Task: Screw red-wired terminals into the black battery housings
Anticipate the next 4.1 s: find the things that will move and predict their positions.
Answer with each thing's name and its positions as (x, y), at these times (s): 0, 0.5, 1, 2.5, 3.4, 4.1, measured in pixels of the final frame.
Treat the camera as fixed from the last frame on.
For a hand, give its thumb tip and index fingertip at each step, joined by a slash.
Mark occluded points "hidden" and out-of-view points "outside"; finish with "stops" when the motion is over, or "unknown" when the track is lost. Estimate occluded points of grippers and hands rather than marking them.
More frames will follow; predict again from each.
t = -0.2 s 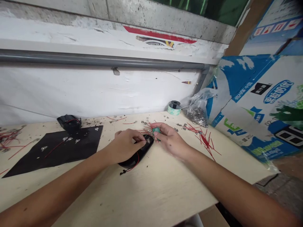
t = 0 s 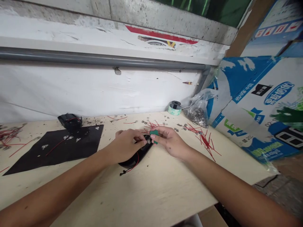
black battery housing with red wire: (137, 152) (138, 153) (140, 154) (141, 154) (143, 155) (152, 162)
left hand: (147, 141)/(147, 146) (148, 142)/(147, 147) (149, 142)/(147, 147) (148, 141)/(148, 146) (150, 140)/(149, 145) (145, 146)/(160, 144)
right hand: (151, 136)/(149, 136) (149, 139)/(150, 140) (148, 139)/(148, 139) (150, 136)/(149, 137) (152, 136)/(158, 145) (154, 132)/(154, 140)

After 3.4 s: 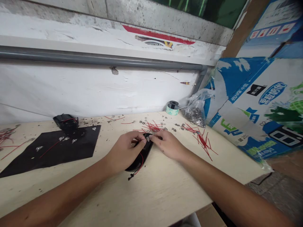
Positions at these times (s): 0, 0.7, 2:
black battery housing with red wire: (140, 156) (149, 162) (150, 151)
left hand: (147, 140)/(147, 145) (143, 147)/(158, 144) (147, 142)/(150, 143)
right hand: (150, 136)/(155, 145) (151, 132)/(152, 141) (155, 126)/(156, 135)

